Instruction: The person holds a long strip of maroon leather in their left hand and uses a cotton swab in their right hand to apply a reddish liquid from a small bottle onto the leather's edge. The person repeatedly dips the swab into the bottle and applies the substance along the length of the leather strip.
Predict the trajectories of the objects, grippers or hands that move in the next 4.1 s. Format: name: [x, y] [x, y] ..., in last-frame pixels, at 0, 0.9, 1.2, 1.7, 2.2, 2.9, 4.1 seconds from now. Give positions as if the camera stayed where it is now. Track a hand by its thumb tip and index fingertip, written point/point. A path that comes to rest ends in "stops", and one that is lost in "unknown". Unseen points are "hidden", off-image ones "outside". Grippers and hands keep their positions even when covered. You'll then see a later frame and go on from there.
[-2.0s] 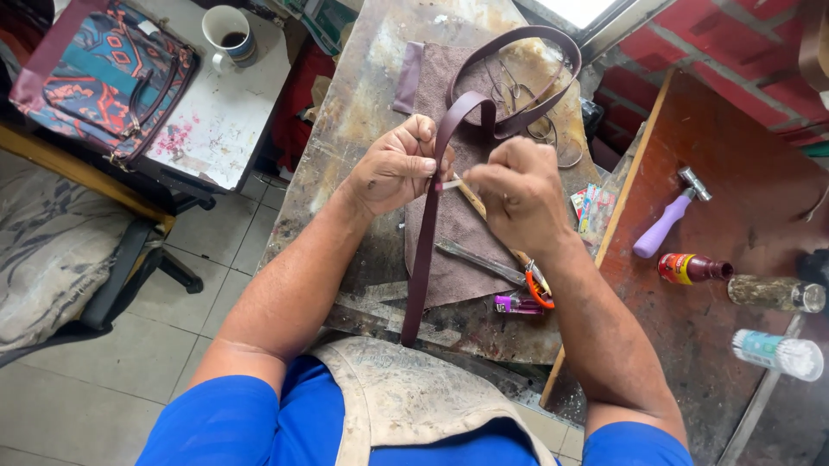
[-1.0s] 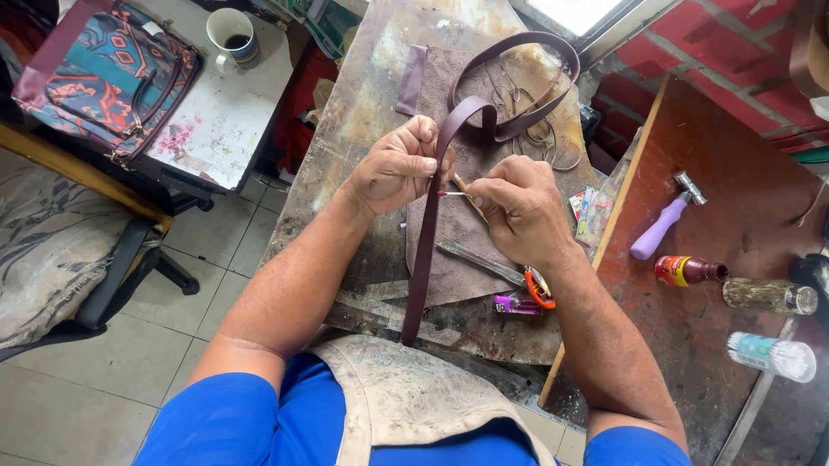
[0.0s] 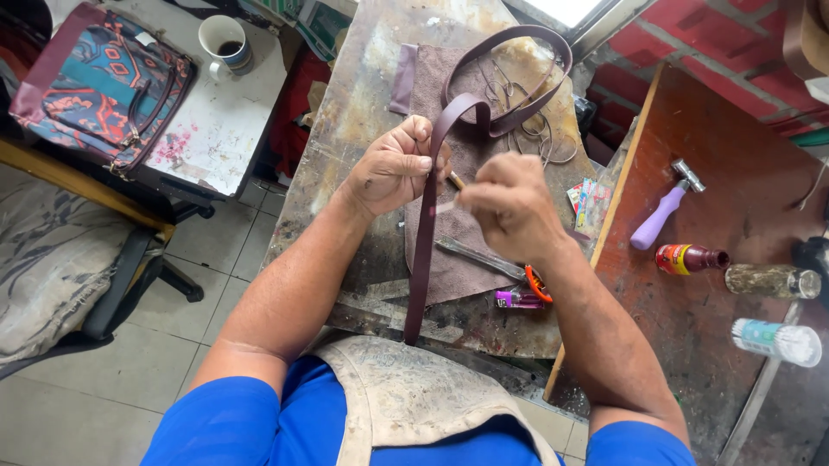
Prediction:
red-tipped cotton swab: [447, 206] [461, 151] [449, 213] [441, 218] [442, 200] [437, 211] [440, 168]
right hand: [473, 195]/[458, 210] [485, 154]/[472, 160] [470, 208]/[463, 219] [460, 211]/[457, 220] [463, 190]/[462, 204] [454, 200]/[453, 210] [468, 164]/[453, 173]

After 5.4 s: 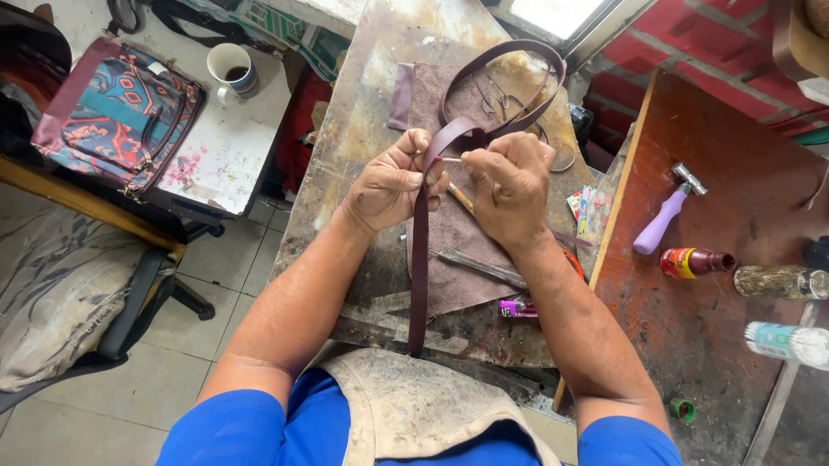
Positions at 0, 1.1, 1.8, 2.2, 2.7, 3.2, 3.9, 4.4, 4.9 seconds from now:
long maroon leather strip: [446, 135] [458, 134] [433, 154] [426, 164] [466, 176] [496, 156] [454, 166] [409, 110] [414, 100]
red-tipped cotton swab: [451, 159] [665, 250] [769, 269] [746, 257] [769, 277] [753, 264] [685, 273] [531, 225] [459, 167]
left hand: [422, 180]/[426, 144] [447, 219]/[455, 179] [432, 252]/[444, 209] [427, 257]/[430, 211] [456, 260]/[455, 223] [488, 216]/[499, 175] [450, 166]/[459, 160] [428, 158]/[432, 137] [434, 151]/[435, 143]
right hand: [469, 156]/[462, 163] [675, 266]/[676, 257] [793, 275]/[786, 274] [742, 260]/[744, 251] [799, 282]/[787, 267] [779, 286]/[767, 273] [677, 300]/[686, 275] [541, 233]/[541, 229] [476, 163]/[473, 162]

